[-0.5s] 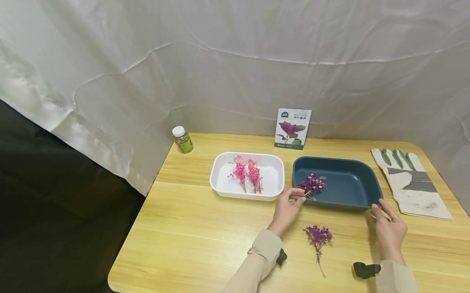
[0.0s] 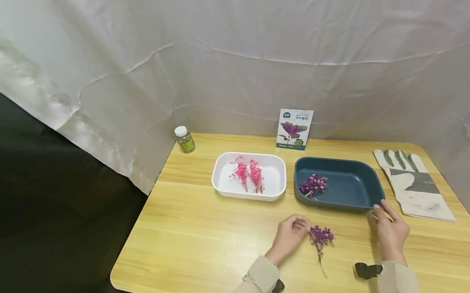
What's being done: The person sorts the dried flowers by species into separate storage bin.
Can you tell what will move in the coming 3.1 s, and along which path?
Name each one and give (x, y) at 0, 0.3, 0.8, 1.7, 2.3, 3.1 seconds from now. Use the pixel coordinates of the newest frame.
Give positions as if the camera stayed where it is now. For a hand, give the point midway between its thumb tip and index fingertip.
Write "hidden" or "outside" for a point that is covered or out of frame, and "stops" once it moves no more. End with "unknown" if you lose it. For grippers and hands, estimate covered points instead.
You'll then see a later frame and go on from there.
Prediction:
purple dried flower sprig: (320, 239) (320, 239) (321, 239) (319, 232) (321, 210) (321, 178)
left hand: (310, 224) (317, 243) (324, 252) (317, 244) (318, 222) (318, 187)

